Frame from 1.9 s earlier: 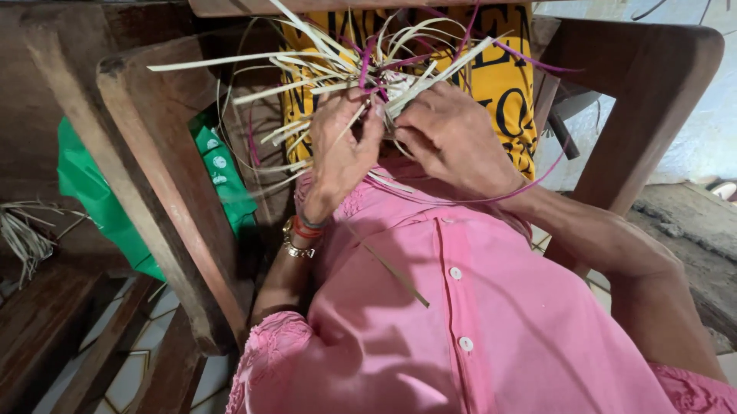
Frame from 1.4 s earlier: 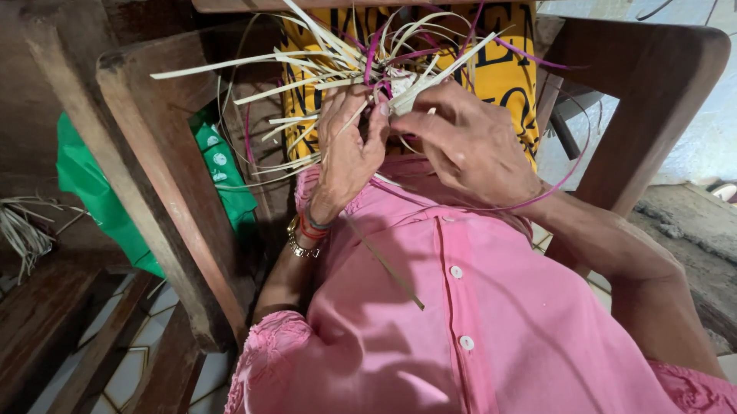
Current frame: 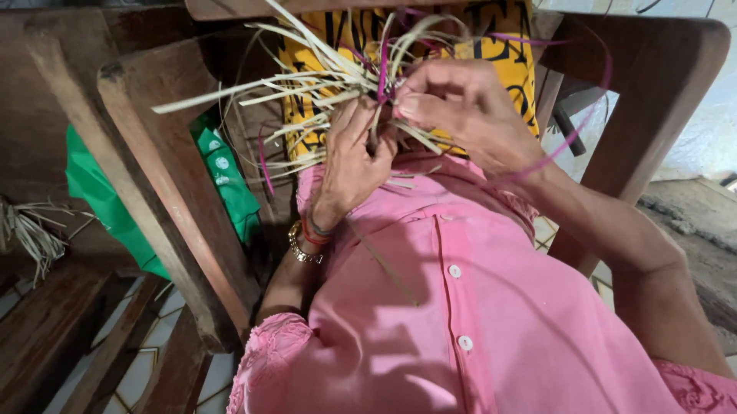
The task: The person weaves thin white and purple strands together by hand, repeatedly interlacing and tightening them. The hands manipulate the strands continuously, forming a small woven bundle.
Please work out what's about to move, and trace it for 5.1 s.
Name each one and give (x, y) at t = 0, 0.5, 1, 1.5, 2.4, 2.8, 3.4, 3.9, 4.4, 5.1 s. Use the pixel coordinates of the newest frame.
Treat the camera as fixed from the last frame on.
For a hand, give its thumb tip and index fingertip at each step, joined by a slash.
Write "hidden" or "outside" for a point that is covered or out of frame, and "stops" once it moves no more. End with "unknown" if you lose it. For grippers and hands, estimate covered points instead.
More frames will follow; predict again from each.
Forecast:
woven bundle of white and purple strands: (386, 94) (380, 97) (381, 94) (376, 92) (369, 99) (371, 100) (379, 96) (378, 91) (376, 88) (370, 91)
left hand: (379, 134)/(381, 105) (382, 116)/(388, 105) (386, 106)/(388, 102) (383, 113)/(384, 97) (370, 127)/(375, 113) (355, 107)/(364, 123) (373, 97)/(384, 111) (376, 111)/(374, 114) (372, 110)/(371, 107) (299, 110)/(297, 119)
right hand: (398, 105)/(398, 111) (398, 103)/(398, 94) (396, 156)/(407, 162) (388, 107)/(392, 92) (381, 110)/(373, 111) (381, 126)/(370, 104) (388, 109)/(396, 112) (404, 105)/(382, 99) (392, 98)/(376, 99) (381, 96)/(374, 94)

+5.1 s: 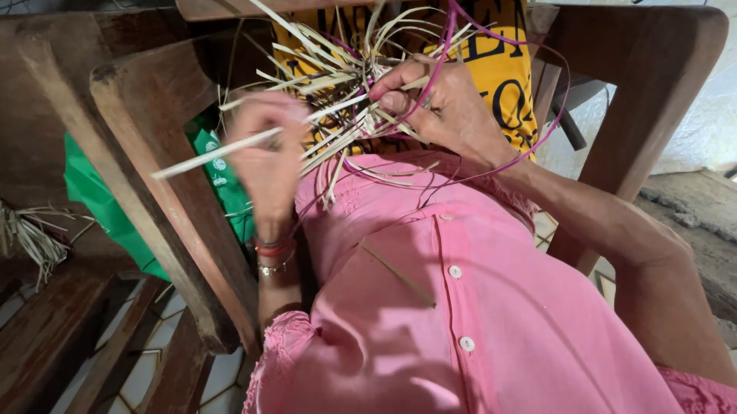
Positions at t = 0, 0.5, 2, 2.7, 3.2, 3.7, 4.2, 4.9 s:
left hand: (297, 112)/(296, 121) (391, 162)/(402, 141) (370, 127)/(362, 130) (377, 109)/(375, 117) (366, 105)/(373, 112) (368, 113)/(367, 106) (384, 118)/(377, 109) (378, 111)/(375, 112)
right hand: (379, 97)/(373, 95) (381, 103)/(376, 114) (374, 93)/(392, 96) (404, 87)/(409, 92) (385, 82)/(384, 77) (380, 87)/(383, 87) (385, 85)/(384, 90) (388, 92)/(389, 90)

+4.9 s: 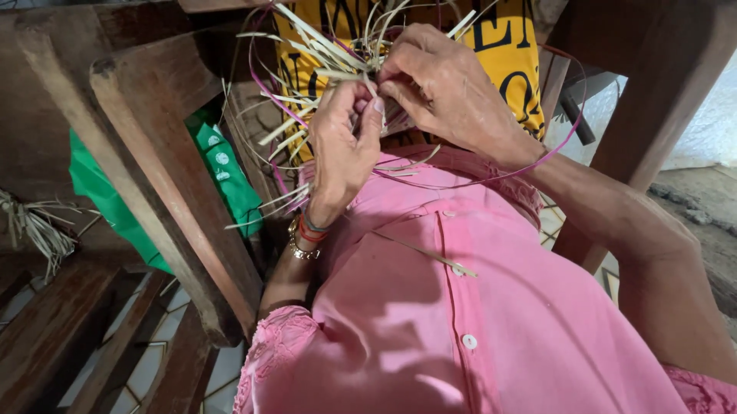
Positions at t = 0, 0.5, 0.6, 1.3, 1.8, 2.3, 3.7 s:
right hand: (388, 81)/(389, 79) (377, 87)/(383, 89) (385, 87)/(383, 92) (409, 86)/(403, 77) (397, 121)/(382, 102) (390, 115)/(386, 103) (385, 90)/(388, 85)

